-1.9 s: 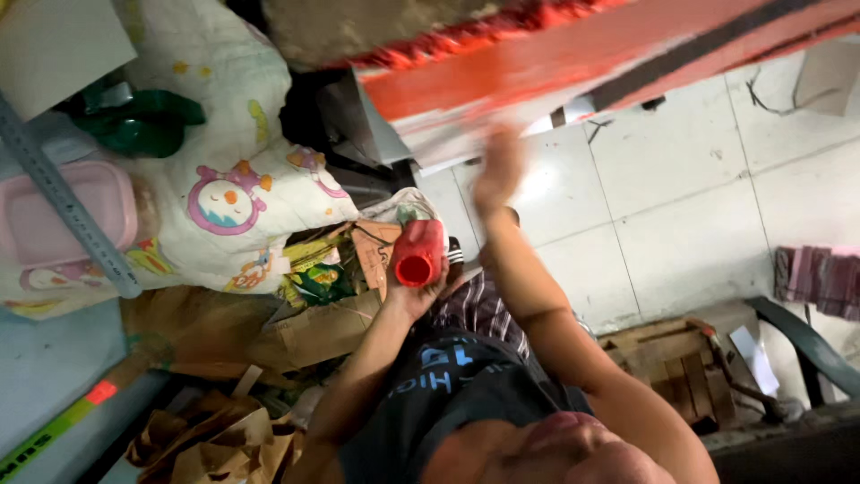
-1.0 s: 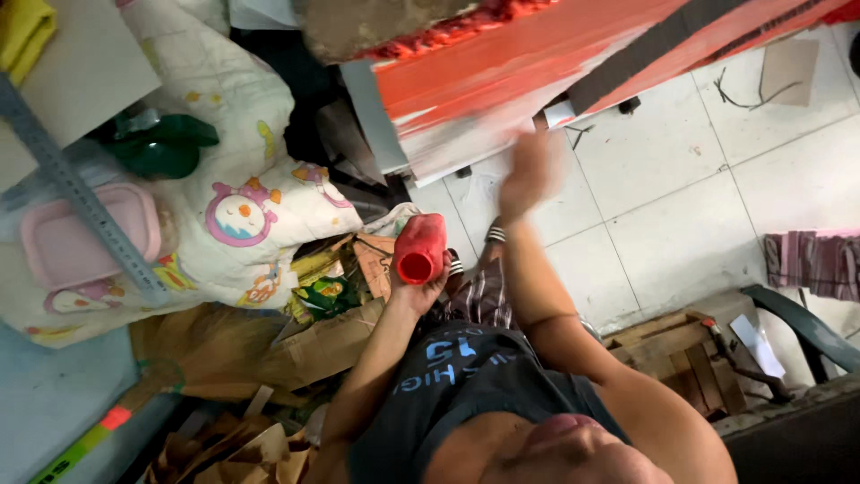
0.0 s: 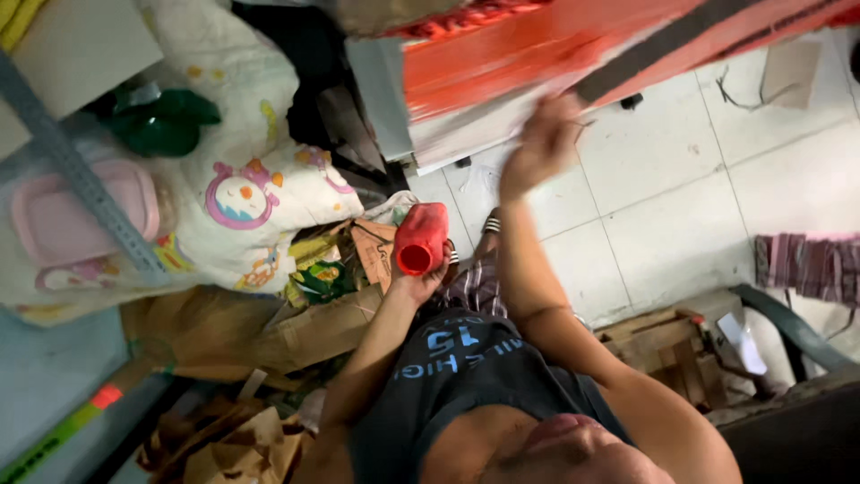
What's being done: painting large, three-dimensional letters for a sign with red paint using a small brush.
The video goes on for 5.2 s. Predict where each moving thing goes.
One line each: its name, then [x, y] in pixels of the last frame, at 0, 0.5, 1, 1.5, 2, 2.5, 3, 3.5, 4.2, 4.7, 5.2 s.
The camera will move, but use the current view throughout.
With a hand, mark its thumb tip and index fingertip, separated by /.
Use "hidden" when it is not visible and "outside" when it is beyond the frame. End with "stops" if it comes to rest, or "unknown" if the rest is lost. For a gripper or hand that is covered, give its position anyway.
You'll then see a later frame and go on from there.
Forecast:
red plastic paint bottle: [421, 239] [415, 248] [414, 244] [409, 254] [411, 258] [406, 260] [408, 259] [417, 252] [418, 250] [428, 244] [430, 242]
small paint-covered toothbrush: [571, 75] [377, 169] [487, 127] [521, 113] [400, 168] [374, 165] [470, 126] [421, 157] [623, 85] [585, 95] [630, 71]
left hand: [402, 229]/[440, 239] [396, 229]/[419, 238] [397, 234]/[429, 242] [383, 245]/[427, 243] [396, 251]/[416, 240] [386, 255]/[418, 246] [384, 255]/[424, 245] [399, 239]/[425, 246] [398, 237]/[437, 244] [409, 232]/[450, 243] [413, 233]/[453, 244]
right hand: [549, 113]/[540, 114] [387, 177]/[391, 167] [527, 148]/[521, 154] [507, 131]/[518, 125] [426, 173]/[418, 175] [394, 172]/[393, 164] [473, 139]/[473, 135] [444, 175]/[442, 178] [612, 114]/[611, 102] [576, 117]/[578, 110] [627, 85]/[611, 88]

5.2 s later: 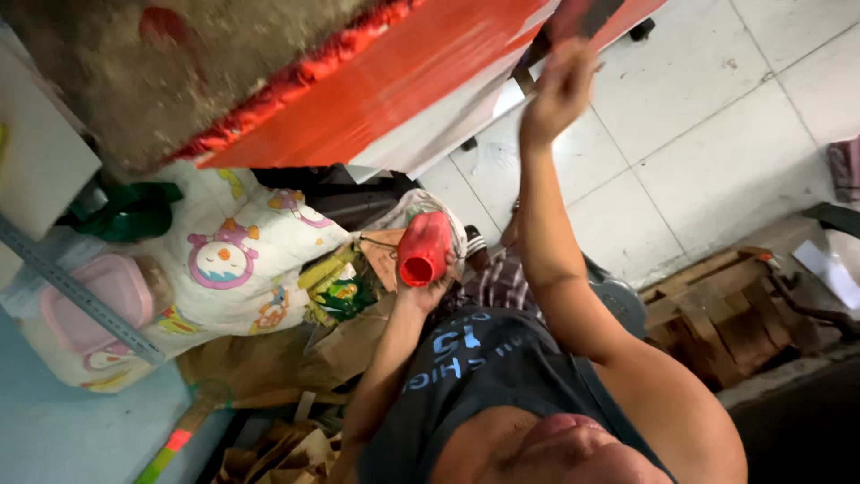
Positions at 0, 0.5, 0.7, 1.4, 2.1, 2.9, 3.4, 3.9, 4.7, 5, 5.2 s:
red plastic paint bottle: [425, 249] [426, 242] [426, 242] [433, 233] [430, 231] [432, 225] [429, 227] [426, 228] [427, 235] stops
small paint-covered toothbrush: [567, 38] [459, 119] [595, 22] [428, 127] outside [531, 61] [463, 127] [612, 24] [555, 65] [412, 148] [567, 44]
left hand: [405, 244]/[449, 245] [406, 232]/[455, 239] [406, 234]/[455, 241] [412, 230]/[454, 233] [407, 217]/[455, 229] [417, 215]/[453, 227] [410, 209]/[451, 219] [410, 211]/[451, 220] [410, 226]/[452, 231] [407, 227]/[443, 231] [405, 229]/[446, 236]
right hand: [567, 55]/[552, 61] [473, 129]/[467, 137] [579, 46]/[572, 52] [470, 115]/[465, 119] [615, 21]/[604, 25] [521, 82]/[530, 72] [467, 131]/[473, 128] [601, 45]/[581, 63] [555, 82]/[545, 90] [418, 165]/[430, 172] [568, 65]/[561, 76]

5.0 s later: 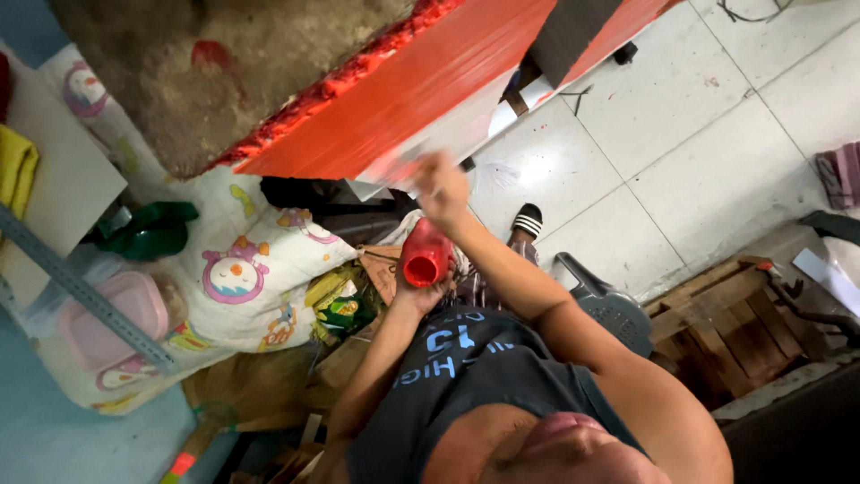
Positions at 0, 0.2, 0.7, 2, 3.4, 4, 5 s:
red plastic paint bottle: [426, 254] [425, 256] [423, 253] [414, 262] [419, 255] [415, 247] [466, 247]
small paint-covered toothbrush: [410, 168] [547, 70] [520, 95] [398, 166] [464, 118] [572, 41] [486, 237]
left hand: [408, 246]/[444, 248] [407, 247]/[446, 253] [407, 243]/[447, 250] [397, 251]/[419, 254] [396, 248]/[433, 248] [396, 238]/[428, 242] [446, 230]/[478, 234]
right hand: [417, 184]/[428, 190] [549, 88]/[543, 98] [540, 118]/[520, 114] [411, 174]/[412, 163] [451, 144]/[452, 133] [527, 91]/[506, 102] [466, 280]/[484, 235]

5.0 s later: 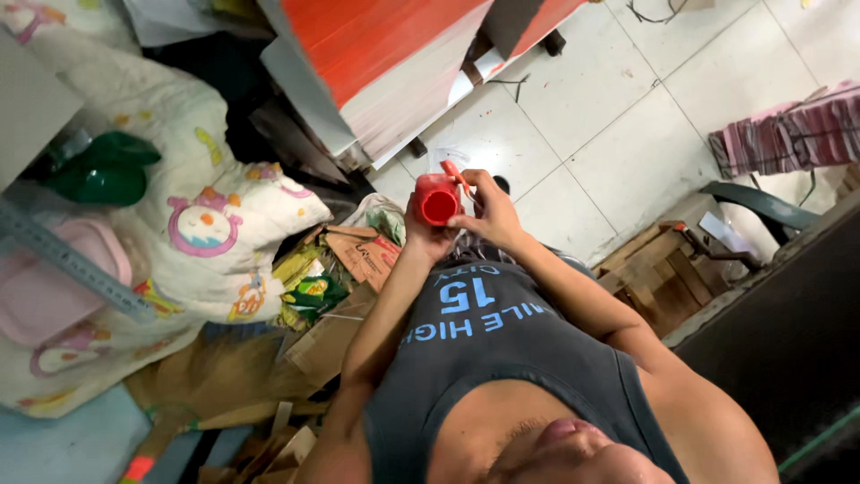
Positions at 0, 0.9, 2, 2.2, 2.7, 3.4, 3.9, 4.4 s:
red plastic paint bottle: [437, 199] [539, 151] [482, 183] [486, 183] [479, 177] [509, 179] [496, 198] [519, 159]
small paint-covered toothbrush: [460, 180] [554, 127] [481, 158] [484, 161] [482, 151] [525, 152] [520, 190] [597, 171]
left hand: [413, 189]/[444, 192] [498, 173]/[515, 190] unknown
right hand: [443, 222]/[456, 180] [545, 168]/[545, 122] [494, 192]/[480, 163] [500, 191]/[483, 164] [487, 184]/[483, 154] [512, 193]/[515, 158] [504, 219]/[512, 177] [586, 195]/[590, 178]

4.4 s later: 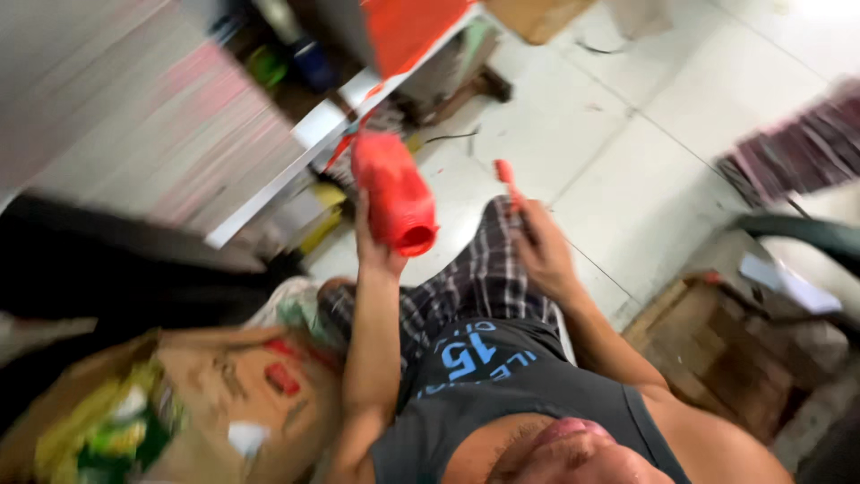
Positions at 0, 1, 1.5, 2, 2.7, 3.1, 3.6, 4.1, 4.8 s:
red plastic paint bottle: [394, 192] [317, 207] [297, 224] [276, 244] [273, 258] [272, 265] [279, 259] [295, 255] [287, 268]
small paint-covered toothbrush: [512, 192] [459, 265] [438, 266] [395, 262] [373, 258] [365, 255] [346, 235] [320, 243] outside
left hand: [362, 188]/[391, 181] [256, 230]/[243, 169] [259, 253]/[226, 206] [225, 267]/[229, 221] [232, 282]/[229, 252] [234, 291]/[221, 267] [239, 284]/[261, 250] [256, 270]/[296, 253] [265, 278]/[295, 266]
right hand: [504, 232]/[504, 205] [478, 283]/[470, 266] [453, 280]/[450, 267] [438, 274]/[421, 260] [436, 250]/[392, 250] [416, 229]/[378, 243] [377, 240]/[367, 231] [348, 254]/[327, 248] [129, 24]/outside

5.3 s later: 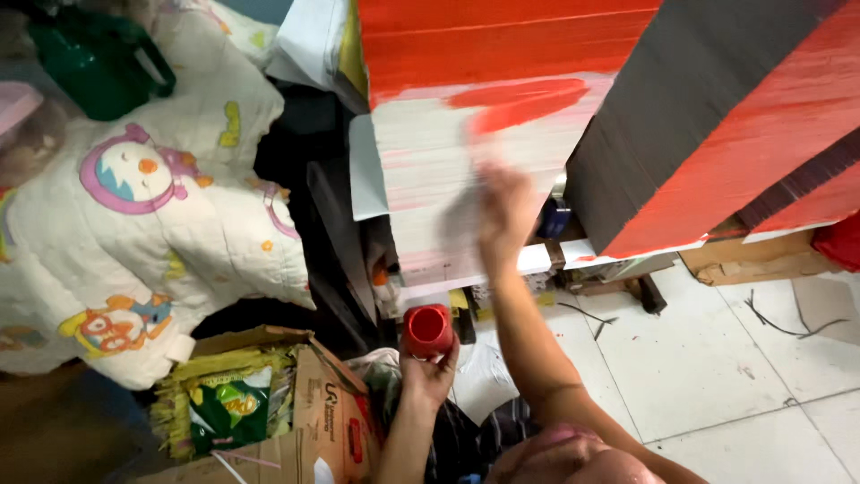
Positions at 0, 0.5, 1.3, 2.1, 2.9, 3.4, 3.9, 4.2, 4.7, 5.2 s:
red plastic paint bottle: [427, 331] [423, 335] [421, 345] [404, 357] [412, 360] [416, 355] [412, 355] [424, 350] [416, 360] [409, 371]
small paint-covered toothbrush: [482, 148] [462, 168] [587, 145] [537, 161] [466, 179] [351, 186] [544, 138] [452, 137] [546, 142] [372, 140]
left hand: [404, 327]/[434, 332] [405, 337]/[436, 337] [401, 344]/[431, 344] [387, 359]/[412, 352] [390, 358]/[419, 353] [397, 354]/[424, 351] [396, 356]/[424, 353] [402, 353]/[432, 354] [397, 362]/[420, 359] [394, 366]/[416, 361]
right hand: [508, 194]/[500, 174] [485, 204]/[475, 200] [565, 189]/[548, 178] [502, 205]/[507, 177] [470, 212]/[458, 201] [395, 213]/[381, 197] [515, 188]/[508, 160] [450, 187]/[447, 159] [518, 190]/[516, 168] [402, 182]/[394, 154]

